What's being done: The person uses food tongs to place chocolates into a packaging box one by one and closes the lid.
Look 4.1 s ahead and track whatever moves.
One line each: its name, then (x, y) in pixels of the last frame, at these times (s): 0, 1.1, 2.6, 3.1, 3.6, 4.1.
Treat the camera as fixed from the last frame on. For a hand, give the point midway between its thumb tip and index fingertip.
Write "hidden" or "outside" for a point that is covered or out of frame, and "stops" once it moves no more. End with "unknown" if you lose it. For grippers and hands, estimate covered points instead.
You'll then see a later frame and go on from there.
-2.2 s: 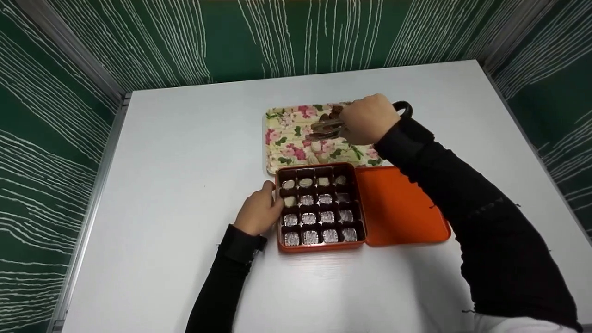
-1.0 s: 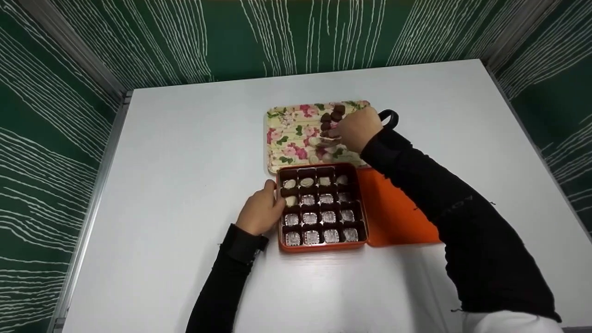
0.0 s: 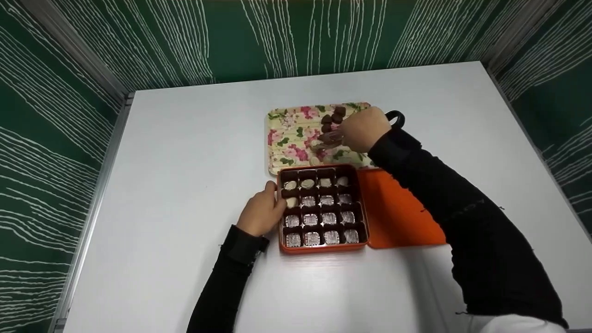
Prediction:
metal tongs with black loop handle: (342, 136) (336, 174) (325, 175) (336, 147) (361, 144) (354, 146)
white oval chocolate: (316, 144) (309, 197) hidden (308, 200) stops
right hand: (363, 137) (355, 173) (333, 178) (357, 153) (384, 144) (374, 144)

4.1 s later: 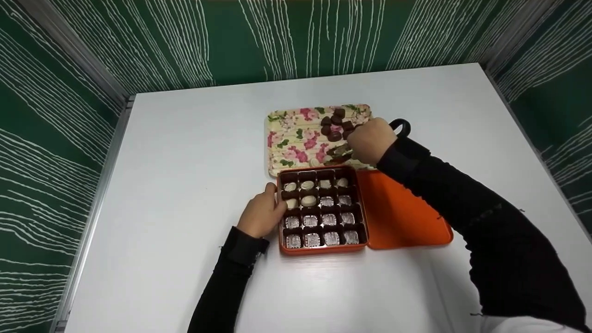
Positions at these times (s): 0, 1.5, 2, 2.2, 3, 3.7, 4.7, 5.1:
metal tongs with black loop handle: (353, 147) (357, 168) (351, 179) (347, 179) (349, 177) (350, 140) (348, 147) (343, 150)
white round chocolate: (329, 157) (326, 187) (326, 198) stops
right hand: (373, 145) (379, 169) (370, 172) (358, 177) (360, 173) (367, 146) (364, 151) (359, 152)

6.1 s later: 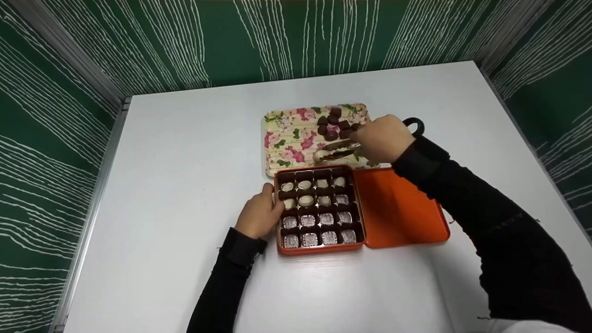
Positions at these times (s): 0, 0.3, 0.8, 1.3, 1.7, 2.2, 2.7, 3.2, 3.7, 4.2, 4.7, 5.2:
metal tongs with black loop handle: (356, 145) (375, 153) (377, 177) (368, 176) (359, 177) (363, 176) (382, 141) (382, 128) (373, 127) (375, 132) (367, 140) (330, 177)
white oval chocolate: (320, 155) (335, 165) (344, 194) stops
dark rectangular chocolate: (345, 134) (345, 134) (345, 134) (345, 134) (345, 134) (345, 134) (345, 134) (345, 134) (345, 134) (347, 139) (331, 152) (300, 196)
right hand: (374, 148) (391, 158) (398, 178) (382, 172) (370, 175) (378, 170) (393, 146) (398, 131) (392, 128) (396, 137) (385, 141) (355, 172)

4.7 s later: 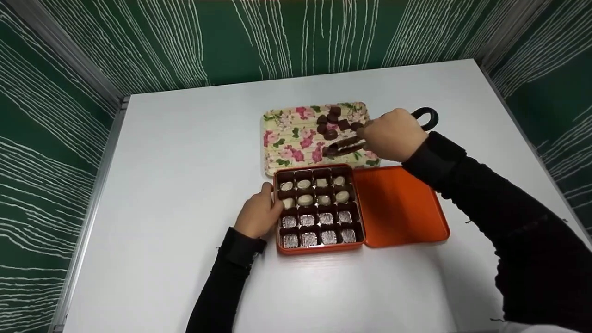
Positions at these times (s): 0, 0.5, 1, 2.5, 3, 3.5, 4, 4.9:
metal tongs with black loop handle: (366, 139) (329, 176) (316, 197) (303, 197) (317, 183) (371, 123) (374, 124) (364, 132)
dark rectangular chocolate: (330, 151) (299, 195) (288, 218) hidden (289, 220) stops
right hand: (385, 139) (354, 171) (333, 192) (308, 202) (339, 187) (378, 129) (380, 127) (378, 135)

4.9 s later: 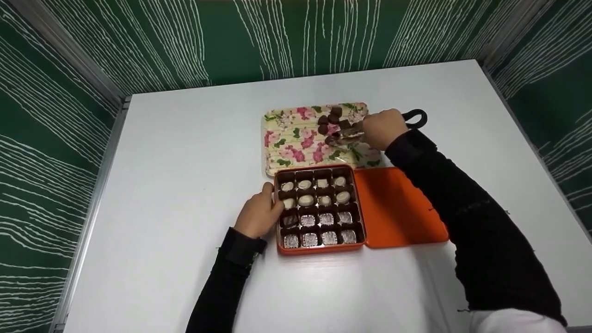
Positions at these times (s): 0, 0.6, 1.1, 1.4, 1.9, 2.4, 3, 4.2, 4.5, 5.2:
metal tongs with black loop handle: (365, 132) (371, 129) (352, 176) (345, 189) (337, 193) (330, 191) (318, 193) (362, 120) (388, 117) (389, 121)
dark round chocolate: (331, 140) (332, 139) (310, 195) (309, 213) (308, 218) (308, 218) hidden (308, 220) stops
right hand: (379, 136) (380, 132) (361, 176) (355, 192) (349, 193) (344, 199) (329, 205) (365, 127) (396, 120) (404, 127)

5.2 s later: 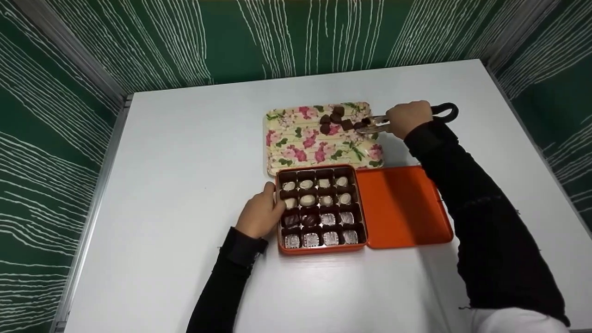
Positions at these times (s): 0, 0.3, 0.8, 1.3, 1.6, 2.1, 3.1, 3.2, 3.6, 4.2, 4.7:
metal tongs with black loop handle: (392, 121) (392, 122) (395, 131) (383, 152) (372, 182) (362, 192) (349, 199) (350, 199) (361, 184) (385, 130) (378, 132)
dark oval chocolate: (360, 127) (359, 126) (361, 139) (339, 168) (329, 204) (330, 215) stops
right hand: (407, 127) (406, 127) (405, 135) (387, 154) (376, 186) (370, 191) (363, 202) (364, 203) (374, 186) (393, 132) (387, 135)

